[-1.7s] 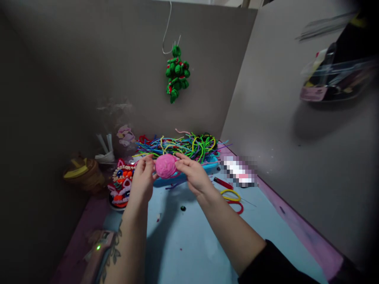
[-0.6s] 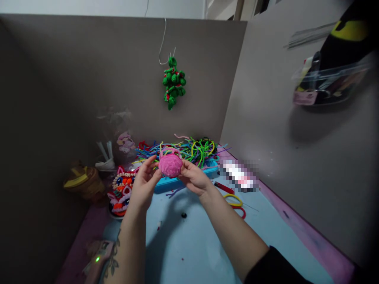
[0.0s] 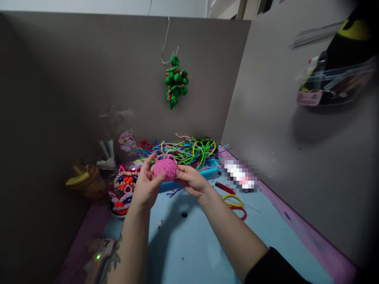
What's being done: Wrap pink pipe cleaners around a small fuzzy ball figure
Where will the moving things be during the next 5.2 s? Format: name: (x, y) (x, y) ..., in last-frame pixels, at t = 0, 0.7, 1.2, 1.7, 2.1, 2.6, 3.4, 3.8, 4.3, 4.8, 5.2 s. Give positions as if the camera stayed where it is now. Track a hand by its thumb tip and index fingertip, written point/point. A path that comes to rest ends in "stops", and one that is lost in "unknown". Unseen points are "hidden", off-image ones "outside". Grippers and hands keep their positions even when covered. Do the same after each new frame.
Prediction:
pink fuzzy dome figure: (165, 168) (162, 174) (161, 168) (165, 167) (163, 170) (176, 167) (179, 210) (150, 212) (138, 210) (187, 219) (182, 214)
left hand: (166, 172)/(155, 154) (145, 167)/(158, 157) (154, 166)/(161, 160) (153, 162)/(156, 160) (152, 166)/(151, 160) (166, 170)/(164, 163) (181, 216)/(173, 187) (155, 215)/(149, 196) (139, 210)/(137, 196) (171, 231)/(167, 203) (179, 229)/(172, 205)
right hand: (175, 171)/(171, 172) (175, 179)/(165, 179) (173, 178)/(167, 178) (174, 164)/(174, 173) (174, 164)/(174, 170) (182, 161)/(177, 160) (184, 205)/(179, 202) (179, 206)/(174, 209) (172, 194)/(170, 195) (197, 209)/(191, 197) (190, 220)/(183, 203)

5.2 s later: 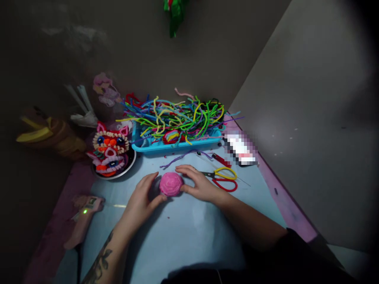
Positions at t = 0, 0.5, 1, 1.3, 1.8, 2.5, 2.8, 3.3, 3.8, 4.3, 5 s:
hot pink pipe cleaner: hidden hidden hidden hidden hidden (277, 8) outside (155, 130) (140, 142) (137, 156) (180, 161)
dark green pipe cleaner: hidden hidden hidden hidden hidden (298, 26) outside (173, 120) hidden hidden hidden
left hand: (166, 197)/(161, 174) (165, 196)/(156, 172) (150, 189)/(142, 170) (149, 187)/(145, 171) (149, 186)/(146, 173) (144, 182)/(144, 174) (142, 181)/(143, 174) (148, 161)/(140, 147) (120, 154)/(124, 161) (135, 170)/(143, 176) (147, 186)/(147, 185)
right hand: (178, 190)/(172, 173) (171, 197)/(166, 169) (214, 139)/(209, 137) (216, 136)/(209, 137) (206, 126)/(203, 127) (289, 36)/(295, 26) outside (172, 116)/(170, 116) (180, 128)/(177, 129) (168, 135)/(164, 131) (216, 133)/(209, 137)

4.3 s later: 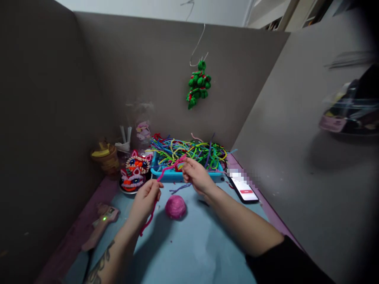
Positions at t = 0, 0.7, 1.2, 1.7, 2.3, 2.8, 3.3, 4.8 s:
pink fuzzy dome figure: (176, 207) (176, 207) (176, 207) (176, 207) (176, 207) (176, 207) (167, 173) (185, 159)
hot pink pipe cleaner: (162, 173) (189, 183) (191, 183) (197, 185) (191, 199) (188, 188) (212, 195) (187, 186)
left hand: (159, 182)/(162, 189) (162, 199)/(161, 201) (160, 205)/(160, 203) (158, 198)/(156, 197) (166, 204)/(169, 202) (177, 222)/(173, 192) (168, 178)/(164, 159) (180, 161)/(173, 149)
right hand: (184, 161)/(181, 159) (217, 165)/(212, 168) (225, 163)/(220, 166) unknown

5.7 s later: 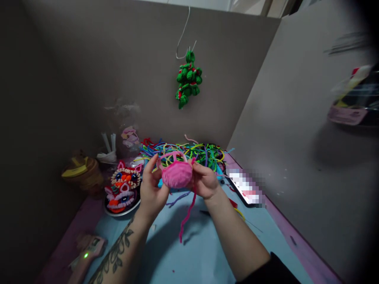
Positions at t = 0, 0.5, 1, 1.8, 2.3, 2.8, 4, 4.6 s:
pink fuzzy dome figure: (177, 173) (165, 168) (173, 164) (167, 158) (173, 162) (168, 162) stops
hot pink pipe cleaner: (193, 201) (196, 187) (195, 186) (193, 185) (194, 184) (188, 187) (192, 197) (184, 195)
left hand: (173, 180)/(157, 156) (162, 168)/(163, 158) (164, 166)/(161, 159) (162, 165)/(157, 159) (164, 167)/(162, 161) (173, 169)/(160, 157) (176, 172)/(156, 154) (175, 176)/(152, 156)

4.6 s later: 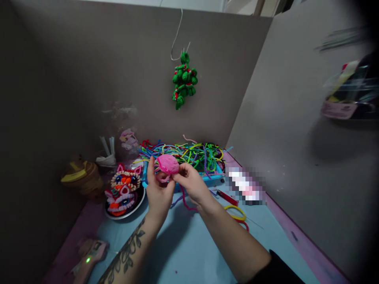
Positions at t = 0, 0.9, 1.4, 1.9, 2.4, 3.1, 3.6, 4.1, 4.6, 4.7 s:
hot pink pipe cleaner: (184, 196) (183, 193) (184, 189) (174, 171) (181, 201) (180, 197) (184, 198) (177, 172) (173, 177) (173, 176)
left hand: (174, 177)/(151, 158) (173, 175)/(151, 156) (173, 172)/(149, 156) (173, 172)/(148, 155) (176, 174)/(144, 156) (173, 171)/(146, 157) (172, 170)/(150, 156) stops
right hand: (171, 175)/(176, 173) (175, 177)/(173, 172) (174, 174)/(181, 171) (172, 172)/(175, 172) (175, 170)/(180, 172) (175, 169)/(177, 173) (175, 170)/(175, 172) (174, 173)/(174, 174) (174, 176)/(170, 181) (175, 176)/(170, 179)

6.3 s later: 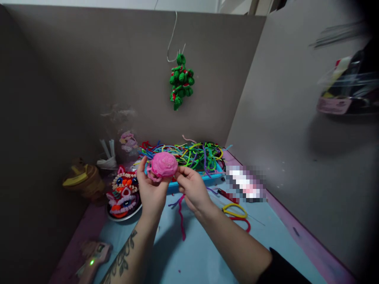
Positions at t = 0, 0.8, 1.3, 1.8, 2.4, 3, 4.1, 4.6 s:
hot pink pipe cleaner: (181, 201) (181, 200) (182, 173) (187, 176) (179, 175) (176, 170) (182, 174) (181, 180)
left hand: (173, 172)/(146, 157) (176, 174)/(155, 155) (169, 171)/(151, 156) (176, 173)/(153, 157) (169, 170)/(156, 156) (170, 170)/(163, 159) (167, 170)/(152, 160) (170, 170)/(151, 162)

